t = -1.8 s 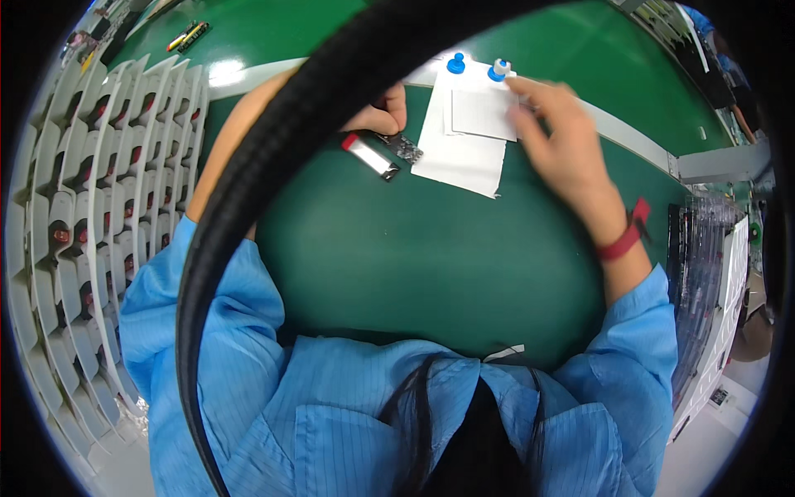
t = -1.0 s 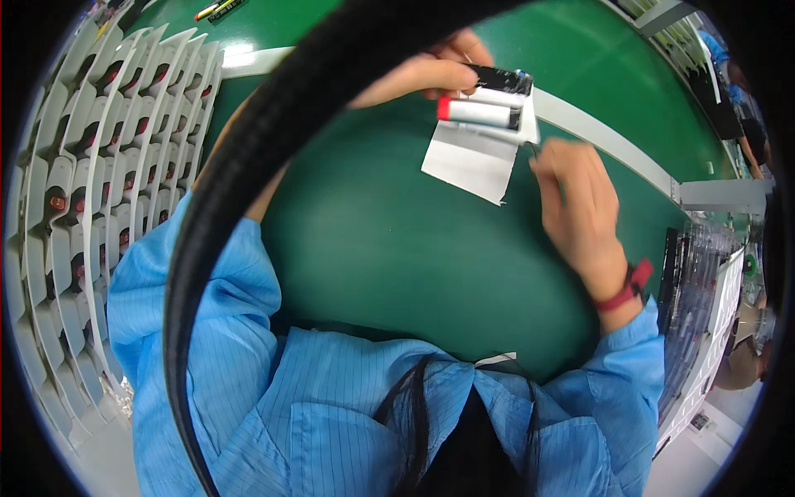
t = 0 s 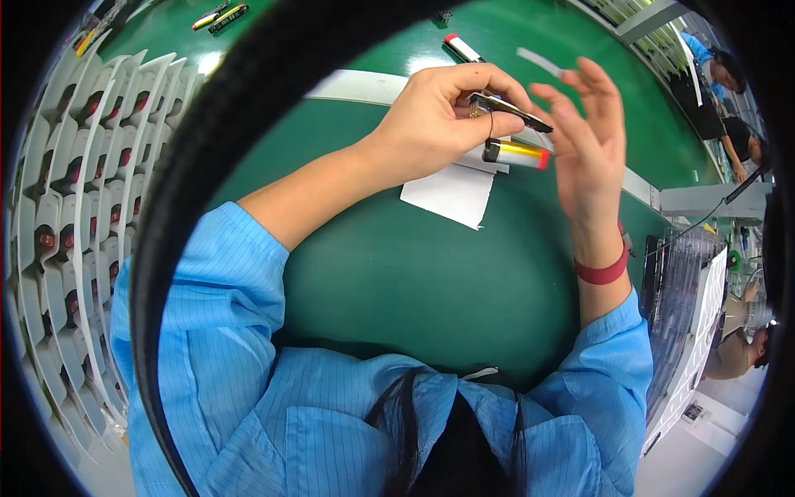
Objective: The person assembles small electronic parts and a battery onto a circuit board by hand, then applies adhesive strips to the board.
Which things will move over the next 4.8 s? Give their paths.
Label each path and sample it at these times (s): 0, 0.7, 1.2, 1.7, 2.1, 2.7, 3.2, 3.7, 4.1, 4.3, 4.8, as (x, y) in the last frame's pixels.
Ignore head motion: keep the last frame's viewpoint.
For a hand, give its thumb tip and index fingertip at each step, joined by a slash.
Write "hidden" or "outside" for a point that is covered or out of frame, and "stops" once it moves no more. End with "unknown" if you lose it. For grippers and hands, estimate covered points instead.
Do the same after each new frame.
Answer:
white-backed adhesive strip: (540, 62) (559, 75) (510, 106) (510, 113) (513, 110) (518, 117) (518, 115) (514, 115) (521, 119) (519, 112) (521, 122)
left hand: (516, 124)/(527, 109) (497, 113)/(504, 104) (482, 93)/(495, 102) (492, 108)/(498, 110) (495, 109)/(503, 107) (519, 127)/(526, 116) (522, 135)/(529, 120) (519, 126)/(530, 122) (526, 137)/(536, 132) (521, 129)/(534, 126) (524, 137)/(538, 141)
right hand: (563, 102)/(588, 60) (552, 105)/(591, 65) (541, 104)/(548, 87) (530, 110)/(546, 95) (535, 103)/(553, 89) (535, 102)/(548, 93) (540, 103)/(561, 85) (536, 117)/(559, 103) (539, 111)/(558, 95) (540, 114)/(561, 95) (545, 109)/(563, 99)

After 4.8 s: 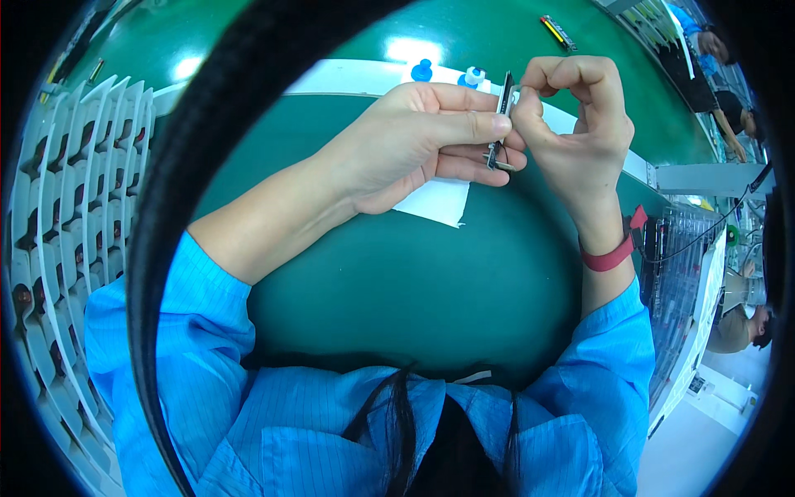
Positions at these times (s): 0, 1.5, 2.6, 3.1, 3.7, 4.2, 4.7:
black circuit board with wired battery: (502, 121) (506, 91) (512, 111) (500, 103) (481, 23) (609, 93) (609, 93)
black circuit board with wired battery: hidden outside outside outside outside outside (526, 84)
white-backed adhesive strip: (503, 101) (481, 63) (501, 99) hidden hidden hidden hidden
left hand: (507, 118)/(524, 122) (470, 75)/(495, 74) (497, 120)/(504, 96) (494, 140)/(499, 114) (472, 41)/(463, 27) outside (492, 48)/(494, 64)
right hand: (530, 84)/(552, 73) (549, 90)/(524, 49) (522, 88)/(528, 67) (508, 123)/(515, 83) (519, 86)/(520, 81) (527, 70)/(519, 67) (496, 90)/(502, 62)

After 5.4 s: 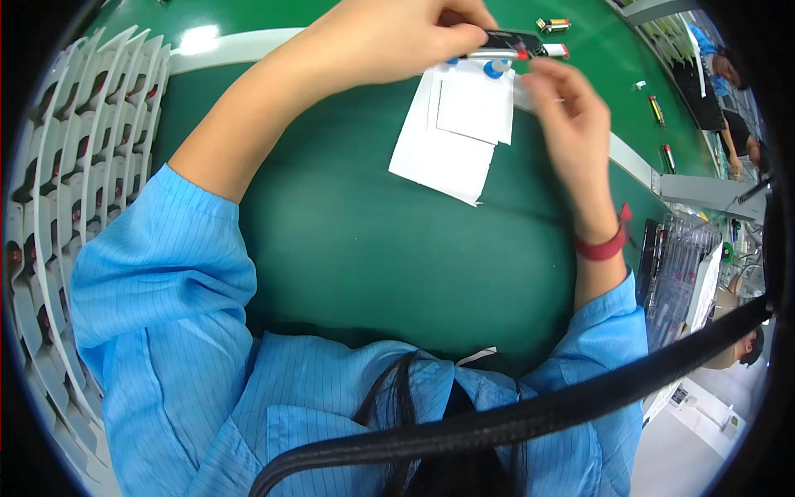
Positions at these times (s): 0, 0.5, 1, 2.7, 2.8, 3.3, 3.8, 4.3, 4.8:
black circuit board with wired battery: (499, 47) (505, 80) (490, 90) (521, 108) (529, 117) (541, 100) (520, 78) (533, 87) (534, 92)
white-backed adhesive strip: hidden hidden (528, 74) (514, 99) (515, 109) (514, 91) (498, 66) (510, 65) (507, 78)
left hand: (475, 30)/(477, 37) (482, 63)/(489, 67) (473, 67)/(480, 73) (494, 88)/(500, 94) (497, 92)/(506, 104) (518, 108)/(527, 98) (500, 79)/(513, 89) (499, 69)/(522, 80) (508, 97)/(520, 92)
right hand: (532, 84)/(532, 65) (504, 107)/(514, 85) (568, 79)/(578, 66) (540, 86)/(548, 65) (543, 93)/(547, 69) (535, 78)/(550, 67) (537, 111)/(558, 102) (541, 73)/(533, 53) (553, 90)/(552, 64)

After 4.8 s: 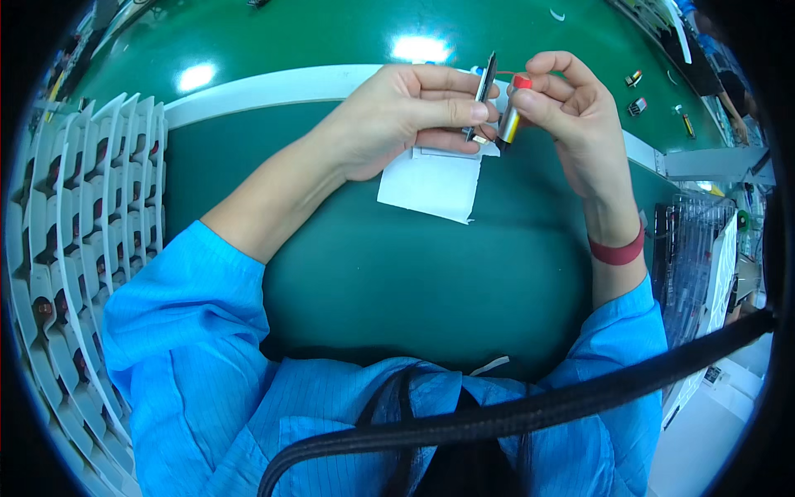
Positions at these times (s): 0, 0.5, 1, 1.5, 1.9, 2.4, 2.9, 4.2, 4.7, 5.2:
black circuit board with wired battery: (494, 104) (497, 106) (497, 109) (489, 106) (310, 19) (335, 15) (397, 11) stops
black circuit board with wired battery: hidden hidden hidden hidden hidden hidden hidden (483, 85) (498, 87) (502, 87)
white plastic compartment tray: (718, 273) (718, 273) (718, 273) (718, 273) (718, 273) (718, 273) (718, 354) (713, 308) stops
left hand: (483, 108)/(499, 97) (490, 114)/(500, 96) (495, 127)/(502, 102) (483, 138)/(490, 114) (307, 31)/(293, 25) (327, 4)/outside (493, 212)/(504, 211) (469, 82)/(495, 78) (470, 89)/(476, 71) (472, 96)/(478, 76)
right hand: (527, 91)/(526, 63) (509, 87)/(531, 72) (507, 88)/(531, 75) (507, 104)/(516, 57) (535, 90)/(530, 76) (721, 363)/(724, 359) (664, 415)/(671, 407) (520, 79)/(501, 62) (539, 86)/(531, 71) (539, 75)/(532, 70)

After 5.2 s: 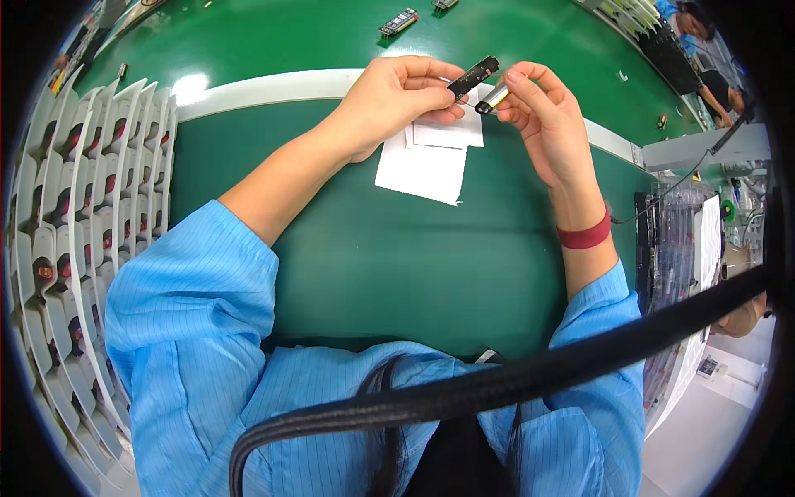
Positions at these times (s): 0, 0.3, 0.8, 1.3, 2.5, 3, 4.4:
black circuit board with wired battery: (482, 87) (449, 55) (444, 65) (425, 126) (465, 118) (470, 118) (459, 76)
white-backed adhesive strip: hidden hidden hidden (475, 146) (465, 104) (468, 106) (451, 58)
left hand: (455, 95)/(461, 79) (421, 47)/(433, 48) (416, 52)/(433, 58) (411, 104)/(426, 107) (443, 98)/(454, 103) (452, 109)/(451, 105) (458, 74)/(475, 78)
right hand: (512, 75)/(508, 72) (488, 106)/(493, 104) (458, 119)/(465, 98) (503, 152)/(507, 147) (493, 100)/(506, 94) (491, 100)/(506, 94) (522, 69)/(535, 56)

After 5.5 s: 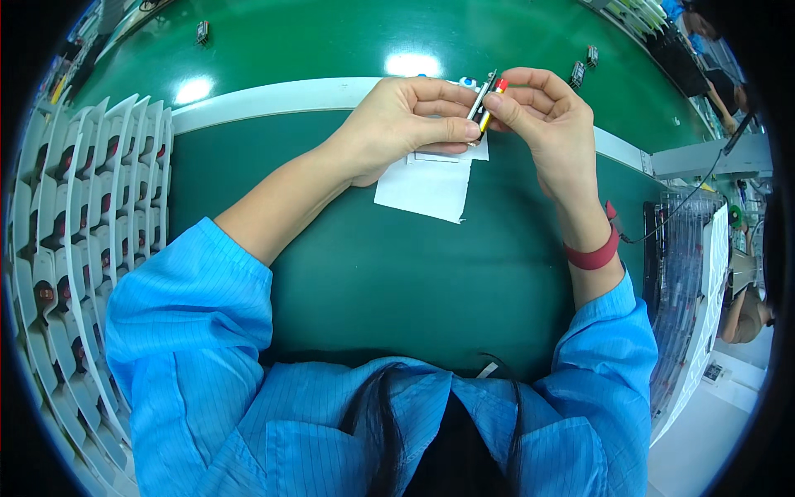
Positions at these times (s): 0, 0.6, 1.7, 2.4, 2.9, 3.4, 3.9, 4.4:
black circuit board with wired battery: (486, 107) (484, 114) (289, 44) (377, 39) stops
white plastic compartment tray: (706, 292) (706, 292) (721, 336) (715, 296) (696, 296) (718, 284) (672, 290) (683, 281)
black circuit board with wired battery: hidden hidden (720, 281) (706, 254) (699, 243) (705, 251) (715, 267) (721, 270)
black circuit board with wired battery: hidden hidden hidden hidden (710, 309) (711, 324) (712, 347) (706, 327)
left hand: (476, 128)/(481, 103) (487, 148)/(492, 114) (237, 42)/(227, 42) (235, 42)/(228, 34) (687, 275)/(704, 281) (750, 247)/(747, 242) (709, 198)/(693, 174) (616, 300)/(623, 276)
right hand: (492, 95)/(504, 79) (489, 100)/(508, 84) (713, 353)/(713, 352) (714, 321)/(721, 309) (695, 397)/(686, 405) (708, 390)/(710, 383) (667, 439)/(672, 432) (707, 339)/(711, 332)

